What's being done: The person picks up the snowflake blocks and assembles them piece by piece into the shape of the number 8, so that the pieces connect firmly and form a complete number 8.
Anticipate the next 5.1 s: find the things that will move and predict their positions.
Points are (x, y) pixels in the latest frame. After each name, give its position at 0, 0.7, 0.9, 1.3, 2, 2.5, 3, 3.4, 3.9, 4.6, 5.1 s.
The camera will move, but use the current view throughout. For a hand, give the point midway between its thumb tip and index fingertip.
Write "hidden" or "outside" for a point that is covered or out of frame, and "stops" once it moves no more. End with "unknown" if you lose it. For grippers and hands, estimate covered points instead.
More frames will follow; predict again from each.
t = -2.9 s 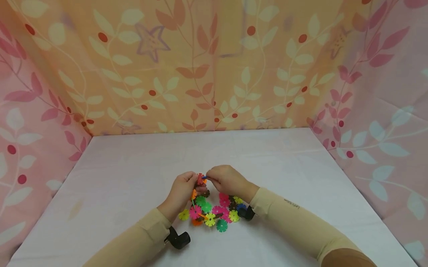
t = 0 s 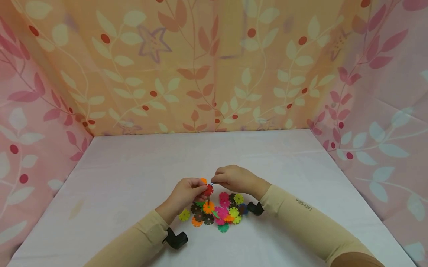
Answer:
multicolored chain of snowflake blocks: (219, 217) (216, 222) (215, 222) (215, 223) (214, 224) (215, 223) (213, 225) stops
magenta snowflake block: (224, 197) (224, 197) (224, 197) (224, 197) (225, 195) (216, 188) (216, 188) (212, 192) (214, 193) (223, 194) (223, 194)
yellow snowflake block: (239, 199) (239, 199) (239, 199) (239, 199) (239, 199) (239, 199) (239, 199) (239, 199) (239, 199) (238, 198) (219, 190)
right hand: (213, 185) (214, 189) (214, 189) (214, 193) (223, 198) (216, 191) (214, 191) (213, 194) (215, 195) (238, 201) (220, 194)

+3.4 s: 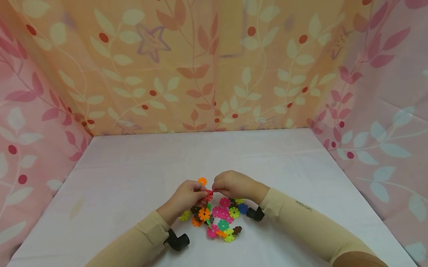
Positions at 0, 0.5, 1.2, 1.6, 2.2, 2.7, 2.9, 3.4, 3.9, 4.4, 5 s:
multicolored chain of snowflake blocks: (212, 226) (212, 228) (212, 228) (213, 227) (214, 228) (215, 229) (216, 227) (223, 227) stops
magenta snowflake block: (212, 192) (214, 193) (223, 194) stops
yellow snowflake block: (239, 200) (239, 200) (238, 198) (219, 190) (217, 191) (215, 192) (214, 191) (211, 194) stops
brown snowflake block: (233, 199) (233, 199) (233, 199) (233, 199) (233, 199) (233, 199) (233, 199) (235, 199) (231, 192) (218, 187) (216, 187)
right hand: (213, 194) (215, 195) (238, 201) (219, 194) (217, 194) (215, 194) (213, 193) (227, 197) (229, 196) (217, 190) (216, 192)

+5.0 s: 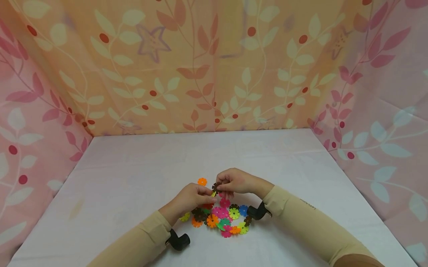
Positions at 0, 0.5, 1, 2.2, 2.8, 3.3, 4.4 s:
magenta snowflake block: (223, 195) hidden hidden (218, 189) (218, 189) (217, 190) (209, 185)
yellow snowflake block: (214, 194) (212, 197) (214, 199) (206, 202) stops
brown snowflake block: (217, 188) (216, 190) (216, 193) (210, 194) (210, 194) (210, 193) (206, 194)
left hand: (215, 199) (215, 202) (216, 203) (210, 197) (211, 195) (211, 195) (212, 191)
right hand: (217, 192) (215, 194) (215, 197) (217, 193) (217, 193) (216, 194) (224, 202)

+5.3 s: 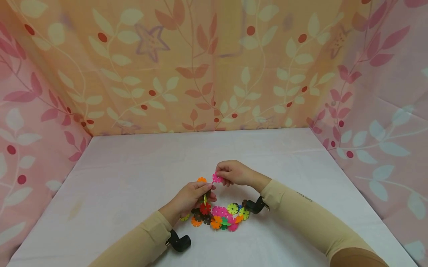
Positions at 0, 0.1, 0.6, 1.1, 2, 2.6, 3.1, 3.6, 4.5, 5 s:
multicolored chain of snowflake blocks: (229, 223) (229, 223) (228, 224) (226, 225) (225, 225) (225, 224) (226, 224) (226, 225) (222, 223) (218, 221)
yellow snowflake block: (205, 199) (205, 199) (204, 201) (204, 200) (203, 200) hidden hidden (200, 198) (213, 195) (208, 185)
brown snowflake block: (207, 194) (207, 194) (207, 195) (206, 194) (206, 194) hidden hidden hidden (216, 187) (212, 179)
left hand: (214, 189) (214, 189) (214, 192) (213, 191) (213, 190) (216, 191) (216, 187) (213, 189) (201, 205) (204, 195)

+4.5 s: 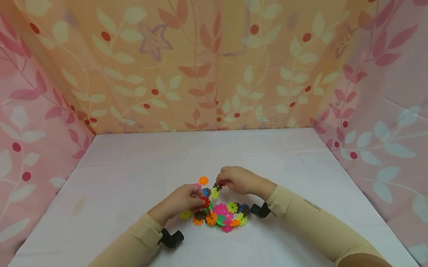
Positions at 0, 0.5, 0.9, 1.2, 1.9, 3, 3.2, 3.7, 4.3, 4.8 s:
multicolored chain of snowflake blocks: (223, 222) (219, 221) (217, 221) (218, 220) (221, 223) (225, 224) (224, 222) (228, 215) (225, 221) (223, 225)
yellow snowflake block: (215, 194) (210, 185) (210, 183) (211, 182) (214, 187) (215, 189) (215, 188) (208, 192) (204, 210) (203, 211)
brown snowflake block: (217, 186) (214, 178) (215, 177) (216, 176) (219, 183) hidden hidden (208, 184) (202, 203) (200, 205)
pink snowflake block: hidden hidden hidden hidden hidden hidden hidden (219, 176) (208, 192) (210, 193)
blue snowflake block: (244, 209) (244, 209) (244, 209) (244, 209) (244, 209) (244, 209) (244, 209) (244, 209) (244, 208) (240, 186)
left hand: (203, 204) (206, 195) (205, 193) (204, 191) (209, 193) (211, 193) (210, 193) (204, 200) (197, 208) (210, 194)
right hand: (217, 186) (216, 179) (216, 178) (217, 177) (215, 186) (215, 190) (214, 189) (224, 181) (242, 209) (241, 191)

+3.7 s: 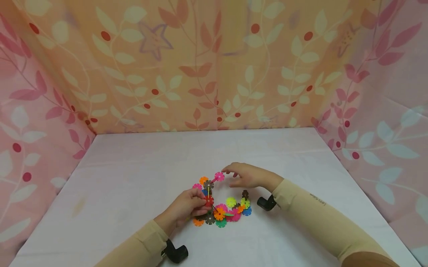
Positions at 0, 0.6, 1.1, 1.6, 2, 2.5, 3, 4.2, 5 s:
multicolored chain of snowflake blocks: (229, 216) (226, 222) (224, 226) (222, 230) (220, 231) (221, 231) (221, 231) (222, 228) (225, 227)
yellow snowflake block: (209, 192) (204, 211) (204, 212) (205, 213) (203, 213) (203, 213) (203, 213) (203, 211) (206, 209)
brown snowflake block: (209, 185) (203, 204) (200, 206) (202, 205) (201, 204) (201, 204) (200, 205) (200, 202) (202, 200)
pink snowflake block: (219, 177) (209, 193) (211, 193) (214, 190) (212, 192) (212, 192) (210, 190) (209, 188) (211, 186)
blue snowflake block: (247, 211) (244, 209) (241, 186) (223, 186) (220, 186) (220, 185) (219, 187) (217, 185) (218, 182)
left hand: (205, 201) (197, 209) (210, 195) (211, 196) (213, 192) (212, 192) (210, 192) (208, 189) (210, 188)
right hand: (225, 181) (243, 209) (242, 191) (223, 189) (219, 189) (220, 188) (220, 191) (218, 188) (218, 185)

